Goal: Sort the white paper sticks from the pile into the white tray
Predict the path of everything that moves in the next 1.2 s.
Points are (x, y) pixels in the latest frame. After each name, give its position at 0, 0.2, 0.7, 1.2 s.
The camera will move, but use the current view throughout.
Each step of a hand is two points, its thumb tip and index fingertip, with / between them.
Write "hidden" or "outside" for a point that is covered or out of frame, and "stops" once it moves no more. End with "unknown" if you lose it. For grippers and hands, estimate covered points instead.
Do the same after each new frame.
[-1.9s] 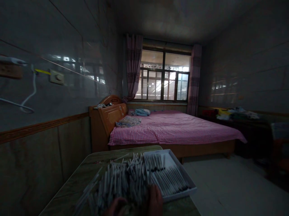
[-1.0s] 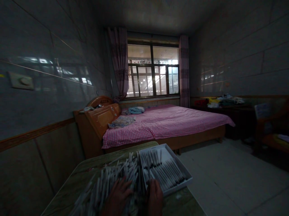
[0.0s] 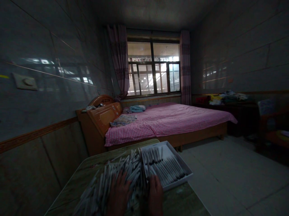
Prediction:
white paper stick: (149, 169) (148, 170) (121, 191) (114, 202)
left hand: (126, 189)/(131, 182) (124, 191)/(129, 187) (103, 200)/(105, 198) (99, 208)/(99, 203)
right hand: (152, 175)/(148, 180) (151, 175)/(147, 182) (130, 195)/(129, 202) (126, 205)/(124, 207)

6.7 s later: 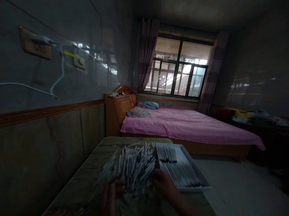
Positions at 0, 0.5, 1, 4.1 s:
white paper stick: hidden (122, 198) (134, 188) (121, 185)
left hand: (114, 182)/(117, 178) (110, 183)/(113, 178) (116, 185)/(115, 181) (126, 183)/(126, 187)

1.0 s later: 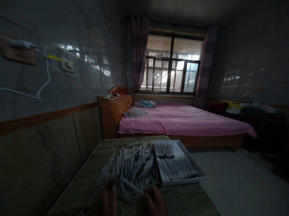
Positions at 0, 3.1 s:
white paper stick: (133, 187) (119, 185)
left hand: (114, 185)/(113, 182) (124, 182)/(125, 187)
right hand: (144, 195)/(145, 198) (153, 182)/(148, 177)

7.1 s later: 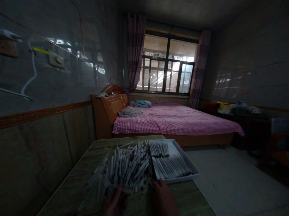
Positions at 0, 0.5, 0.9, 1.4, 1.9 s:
left hand: (123, 188)/(120, 186) (130, 191)/(125, 189) stops
right hand: (159, 193)/(151, 189) (148, 190)/(145, 191) (142, 188)/(143, 193) (138, 194)/(140, 191) (141, 196)/(139, 194)

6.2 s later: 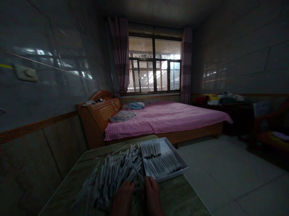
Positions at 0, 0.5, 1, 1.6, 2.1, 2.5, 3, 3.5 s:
white paper stick: hidden (135, 173) (143, 170) (124, 191) (125, 191) (125, 193) (128, 188) (121, 196)
left hand: (126, 193)/(135, 185) (128, 191)/(134, 188) (133, 189)/(134, 188) (114, 191)/(115, 190) (115, 192)/(115, 190) (114, 191)/(117, 185) (116, 190)/(114, 188) (110, 191)/(109, 191)

